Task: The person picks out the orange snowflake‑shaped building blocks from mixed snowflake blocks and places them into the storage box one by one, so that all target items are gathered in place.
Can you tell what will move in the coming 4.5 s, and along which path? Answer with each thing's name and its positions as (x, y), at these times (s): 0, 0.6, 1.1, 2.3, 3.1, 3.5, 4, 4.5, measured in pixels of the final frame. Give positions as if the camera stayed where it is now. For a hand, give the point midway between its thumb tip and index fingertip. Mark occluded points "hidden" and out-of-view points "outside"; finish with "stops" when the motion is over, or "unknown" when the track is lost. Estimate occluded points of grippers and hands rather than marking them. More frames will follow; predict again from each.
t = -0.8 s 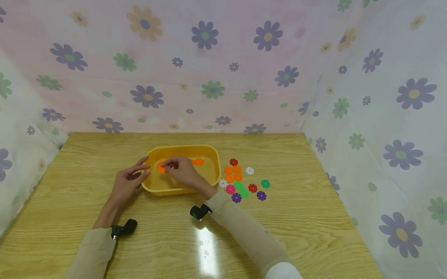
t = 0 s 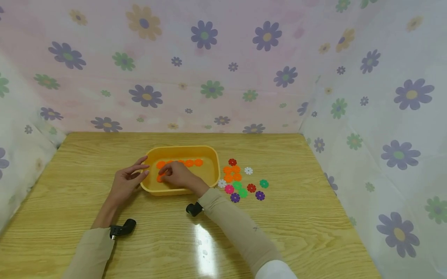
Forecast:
right hand: (163, 178) (162, 176) (163, 173) (199, 138) (246, 167) (242, 176) stops

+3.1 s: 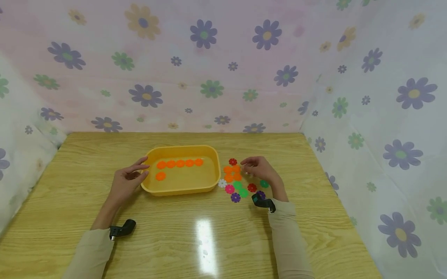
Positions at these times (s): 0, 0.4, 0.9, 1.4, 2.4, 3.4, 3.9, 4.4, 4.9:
orange snowflake block: (237, 177) (237, 177) (236, 176) (237, 176) (234, 174) (217, 180) (206, 178) (200, 167) (194, 160)
right hand: (246, 167) (242, 176) (240, 177) (241, 178) (237, 171) (221, 181) (212, 178) (206, 168) (198, 160)

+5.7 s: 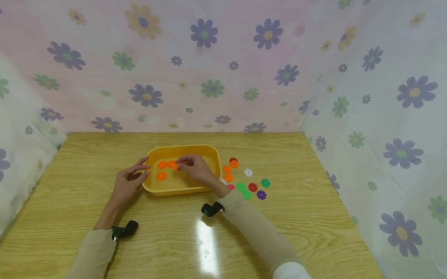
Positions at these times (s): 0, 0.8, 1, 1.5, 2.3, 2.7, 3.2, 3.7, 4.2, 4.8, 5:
orange snowflake block: (175, 166) (171, 174) stops
right hand: (179, 166) (175, 175) (174, 174) (173, 174) (174, 176) (174, 175) (177, 161) (218, 147) (237, 162) stops

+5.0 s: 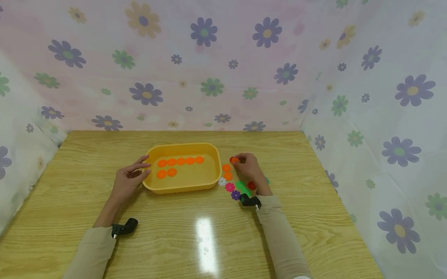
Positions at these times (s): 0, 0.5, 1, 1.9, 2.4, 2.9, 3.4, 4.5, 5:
orange snowflake block: (235, 160) (233, 160) (213, 152) (189, 159) (182, 168) (184, 178) (184, 174) (182, 172) (182, 171)
right hand: (238, 161) (238, 156) (218, 152) (192, 160) (186, 166) (187, 176) (186, 174) stops

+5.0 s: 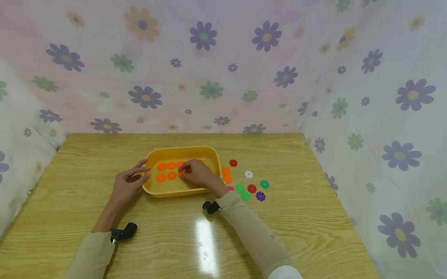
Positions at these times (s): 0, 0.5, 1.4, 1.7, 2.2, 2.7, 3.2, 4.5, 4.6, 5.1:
right hand: (182, 175) (183, 174) (182, 176) (182, 175) (183, 176) (185, 160) (217, 150) (228, 169) stops

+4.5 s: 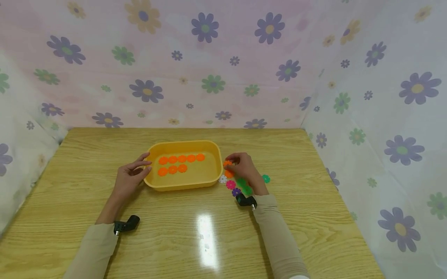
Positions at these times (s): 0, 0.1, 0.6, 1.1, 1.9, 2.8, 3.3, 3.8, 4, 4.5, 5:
orange snowflake block: (227, 164) (227, 164) (227, 164) (230, 153) (204, 157) (194, 164) (195, 170) (190, 170) stops
right hand: (229, 164) (229, 164) (230, 164) (234, 150) (209, 157) (198, 162) (200, 168) stops

